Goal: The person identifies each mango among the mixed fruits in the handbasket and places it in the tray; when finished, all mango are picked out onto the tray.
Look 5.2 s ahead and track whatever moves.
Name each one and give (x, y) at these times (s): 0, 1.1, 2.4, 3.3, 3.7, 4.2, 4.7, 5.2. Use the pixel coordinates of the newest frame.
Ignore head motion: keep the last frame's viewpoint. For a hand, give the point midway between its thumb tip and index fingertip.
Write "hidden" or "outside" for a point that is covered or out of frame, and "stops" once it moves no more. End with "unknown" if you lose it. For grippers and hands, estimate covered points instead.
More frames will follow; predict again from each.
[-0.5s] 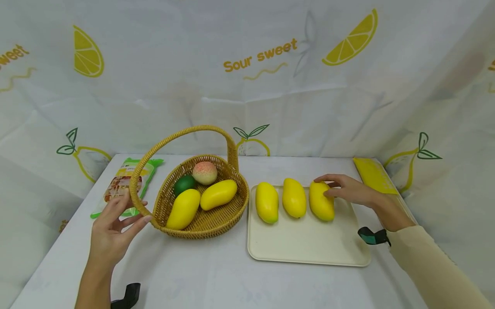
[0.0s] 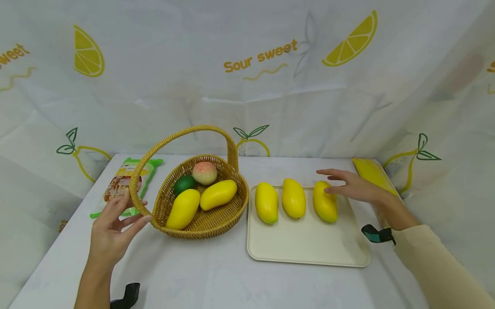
right hand: (326, 182) (305, 171) (228, 178) (210, 192) (209, 194) (211, 198) (217, 199) (217, 201)

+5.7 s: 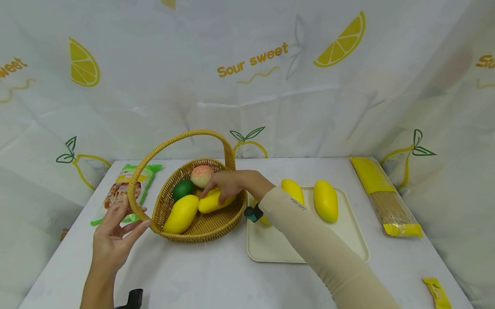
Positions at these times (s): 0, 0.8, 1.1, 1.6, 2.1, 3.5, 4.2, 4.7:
yellow mango: (216, 200) (213, 189) (217, 186) (237, 179) (262, 175) (289, 223) (284, 246) (281, 246)
right hand: (215, 202) (211, 187) (214, 183) (236, 175) (263, 173) (286, 222) (282, 247) (279, 248)

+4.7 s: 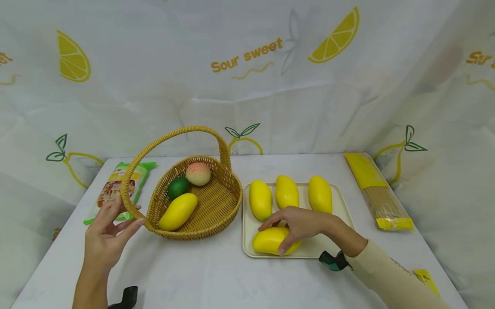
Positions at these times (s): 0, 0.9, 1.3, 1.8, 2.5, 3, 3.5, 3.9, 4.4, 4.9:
right hand: (274, 243) (272, 240) (272, 231) (264, 224) (242, 199) (221, 190) (203, 189) (194, 194) (188, 203) (181, 209)

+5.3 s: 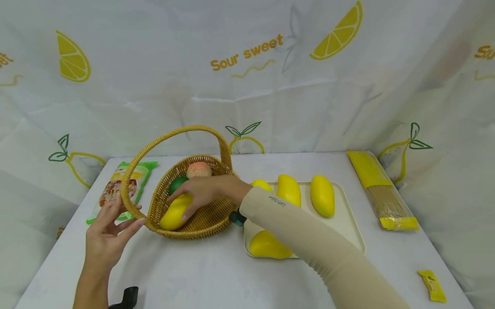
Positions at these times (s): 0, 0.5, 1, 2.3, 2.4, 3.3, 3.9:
yellow mango: (177, 211) (177, 212) (177, 212) (190, 216) (189, 216) (192, 207) (200, 198)
right hand: (178, 212) (174, 213) (173, 214) (184, 222) (184, 221) (187, 210) (196, 199)

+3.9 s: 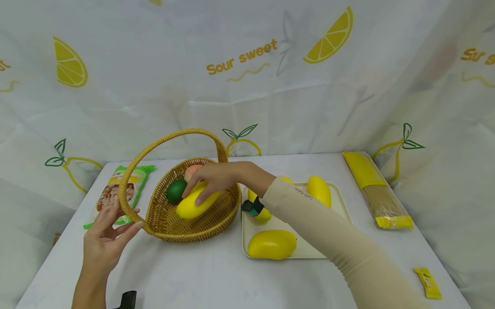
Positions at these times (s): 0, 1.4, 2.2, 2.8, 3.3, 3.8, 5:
yellow mango: (198, 200) (280, 183) (324, 211) (325, 234) (325, 238) stops
right hand: (194, 202) (282, 183) (329, 211) (328, 233) (325, 239) stops

